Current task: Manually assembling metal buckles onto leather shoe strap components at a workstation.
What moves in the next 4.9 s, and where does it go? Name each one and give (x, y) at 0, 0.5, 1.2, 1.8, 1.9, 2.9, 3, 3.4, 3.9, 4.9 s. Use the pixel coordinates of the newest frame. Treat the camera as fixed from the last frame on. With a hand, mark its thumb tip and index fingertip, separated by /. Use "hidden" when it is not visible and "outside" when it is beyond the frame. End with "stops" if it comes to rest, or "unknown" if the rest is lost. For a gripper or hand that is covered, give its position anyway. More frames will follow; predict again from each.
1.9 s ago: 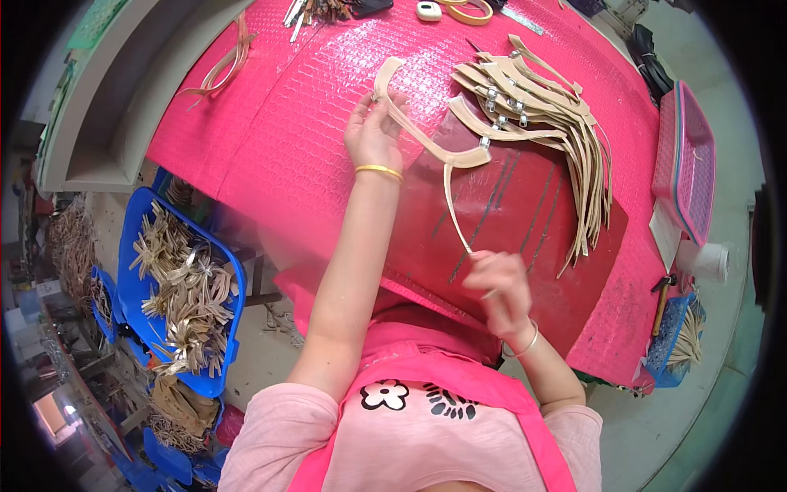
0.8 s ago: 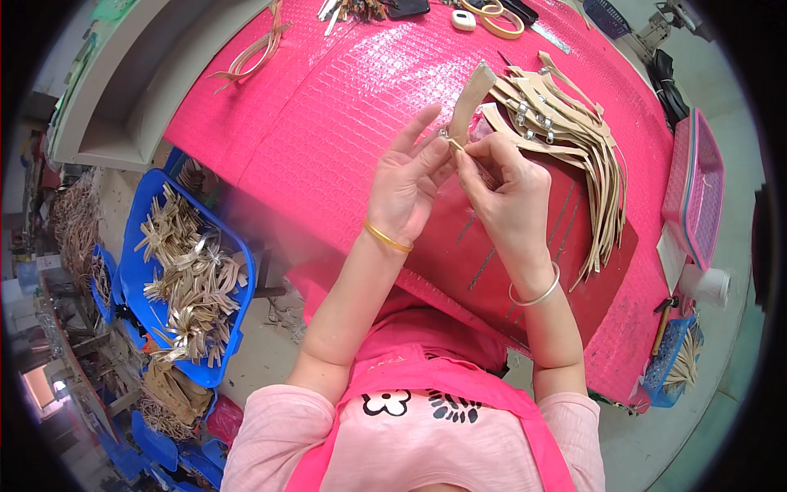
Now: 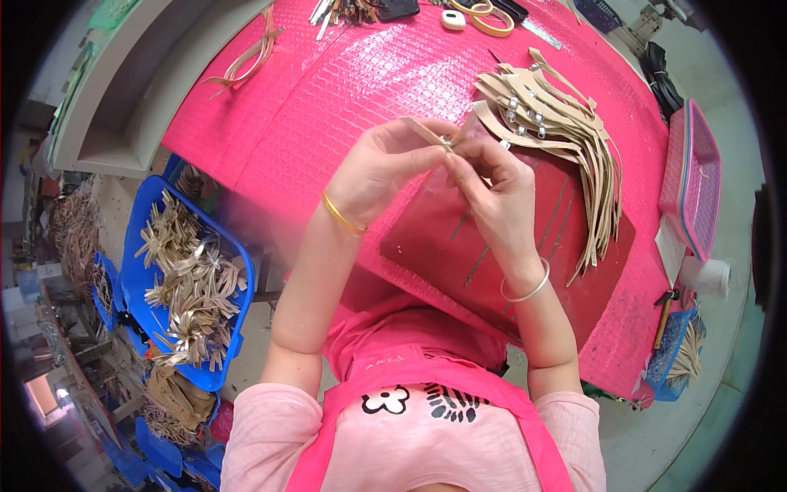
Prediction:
beige leather shoe strap with buckle: (448, 144) (494, 149) (504, 156) (495, 161) (498, 162) (454, 179) (454, 177) (414, 102) (274, 56) (260, 58)
left hand: (444, 156)/(453, 134) (493, 164)/(505, 159) (495, 168)/(508, 170) (483, 170)/(498, 173) (486, 174)/(496, 178) (474, 197)/(477, 180) (472, 200)/(477, 184) (394, 122)/(393, 96) (266, 59)/(257, 59) (245, 76)/(239, 67)
right hand: (452, 161)/(450, 154) (525, 177)/(531, 160) (501, 238)/(506, 235) (487, 246)/(487, 244) (495, 245)/(503, 240) (504, 192)/(502, 207) (492, 183)/(492, 193) (452, 85)/(449, 94) (565, 204)/(558, 198) (533, 219)/(529, 211)

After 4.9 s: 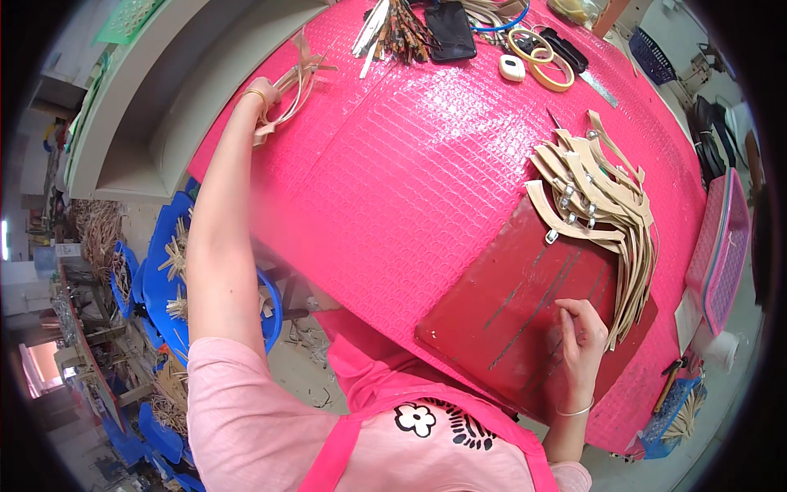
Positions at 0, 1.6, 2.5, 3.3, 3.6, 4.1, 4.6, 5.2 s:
beige leather shoe strap with buckle: (293, 89) (326, 139) stops
beige leather shoe strap with buckle: hidden (648, 217) (540, 255) (537, 286) (550, 299) (554, 306) (530, 297) (495, 296)
looped beige leather shoe straps: (285, 81) (309, 122) stops
left hand: (277, 103)/(271, 91) (631, 213)/(637, 226) (532, 274)/(543, 240) (517, 302)/(517, 293) (547, 312)/(556, 305) (548, 319)/(563, 313) (525, 338)/(535, 318) (512, 322)/(516, 312)
right hand: (564, 312)/(562, 305) (648, 257)/(648, 254) (543, 284)/(542, 279) (539, 309)/(539, 300) (572, 329)/(595, 311) (541, 365)/(541, 360) (562, 316)/(558, 314) (539, 325)/(541, 337)

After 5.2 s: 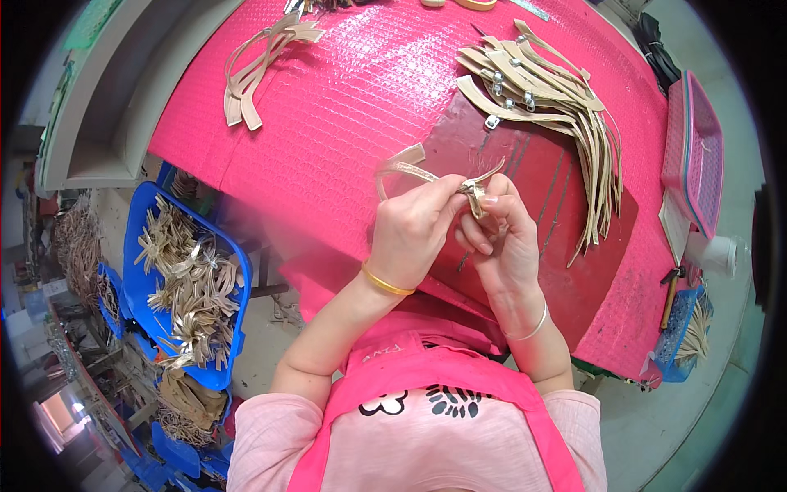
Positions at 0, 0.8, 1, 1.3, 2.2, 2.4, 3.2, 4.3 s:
beige leather shoe strap with buckle: (440, 181) (270, 67) (279, 64) (281, 87) stops
beige leather shoe strap with buckle: hidden hidden hidden (571, 101) (467, 133) (469, 140) (474, 161) (464, 165)
left hand: (460, 195)/(461, 183) (286, 57)/(282, 48) (274, 54)/(272, 39) (564, 111)/(573, 131) (450, 126)/(459, 105) (446, 136)/(459, 113) (465, 162)/(481, 167) (467, 179)/(484, 185)
right hand: (491, 191)/(499, 208) (431, 101)/(430, 91) (534, 146)/(529, 141) (593, 131)/(604, 133) (482, 172)/(474, 163) (489, 167)/(487, 161) (490, 173)/(490, 159) (490, 152)/(491, 153)

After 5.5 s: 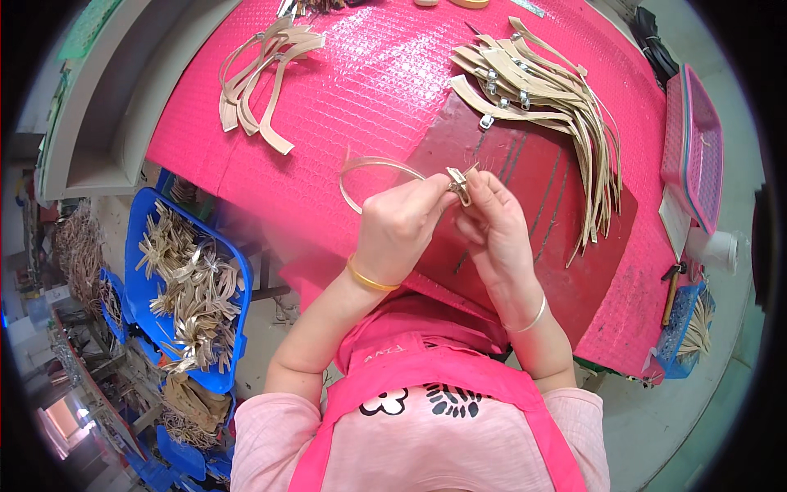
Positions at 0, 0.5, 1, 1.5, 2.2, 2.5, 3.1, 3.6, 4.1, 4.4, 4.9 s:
beige leather shoe strap with buckle: (424, 177) (371, 96) (279, 99) stops
beige leather shoe strap with buckle: hidden hidden (576, 102) (511, 110) (455, 129) (462, 141) (444, 144) (471, 156) (454, 144) (453, 149) (457, 162)
left hand: (449, 196)/(445, 186) (366, 106)/(363, 82) (541, 112)/(547, 125) (466, 61)/(444, 52) (447, 142)/(444, 106) (449, 155)/(452, 120) (468, 165)/(487, 165) (461, 160)/(485, 162) (448, 154)/(467, 149) (445, 160)/(465, 153) (457, 189)/(464, 183)
right hand: (474, 174)/(475, 191) (447, 93)/(443, 94) (599, 121)/(608, 120) (556, 279)/(553, 247) (468, 150)/(474, 146) (472, 162)/(472, 153) (486, 184)/(481, 164) (494, 213)/(487, 193) (471, 244)/(463, 226) (469, 247)/(461, 237) (483, 150)/(483, 147)

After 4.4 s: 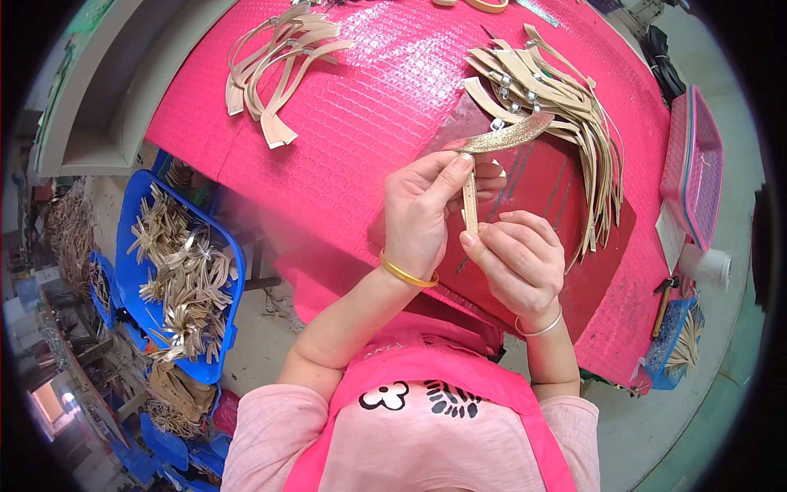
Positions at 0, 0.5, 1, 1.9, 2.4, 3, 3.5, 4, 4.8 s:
beige leather shoe strap with buckle: (470, 149) (472, 162) (441, 142) (319, 86) (289, 98) stops
beige leather shoe strap with buckle: (562, 59) (562, 59) (562, 59) (562, 59) (564, 60) (578, 69) (460, 179) (450, 156) (449, 155)
left hand: (461, 159)/(480, 154) (469, 189)/(476, 184) (439, 169)/(439, 149) (326, 75)/(325, 61) (558, 142)/(562, 134) (543, 34)/(563, 45) (441, 97)/(435, 79) (429, 135)/(440, 120) (426, 163)/(439, 136)
right hand: (478, 248)/(472, 238) (499, 153)/(498, 150) (481, 167)/(477, 174) (427, 96)/(422, 95) (603, 116)/(611, 117) (609, 132)/(605, 123) (526, 300)/(519, 288) (472, 152)/(472, 150) (458, 171)/(464, 170)

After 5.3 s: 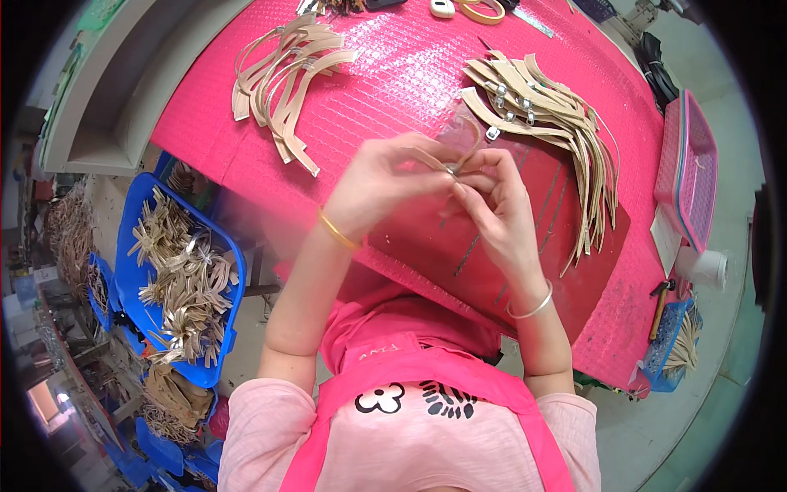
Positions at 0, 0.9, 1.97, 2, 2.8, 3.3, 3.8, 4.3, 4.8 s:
beige leather shoe strap with buckle: (453, 170) (478, 165) (445, 158) (446, 160) (424, 143) (303, 107) stops
beige leather shoe strap with buckle: hidden hidden hidden hidden hidden (569, 123) (510, 162) (442, 187) (432, 168)
left hand: (440, 168)/(445, 145) (467, 170)/(492, 169) (434, 175)/(433, 147) (435, 178)/(435, 145) (416, 155)/(416, 127) (544, 149)/(542, 147) (453, 95)/(471, 96) (396, 119)/(400, 112) (402, 146)/(417, 133)
right hand: (457, 183)/(461, 169) (490, 240)/(481, 220) (483, 174)/(473, 184) (478, 175)/(477, 192) (435, 108)/(433, 119) (594, 131)/(599, 133) (561, 267)/(553, 247) (469, 296)/(449, 280) (446, 195)/(444, 185)

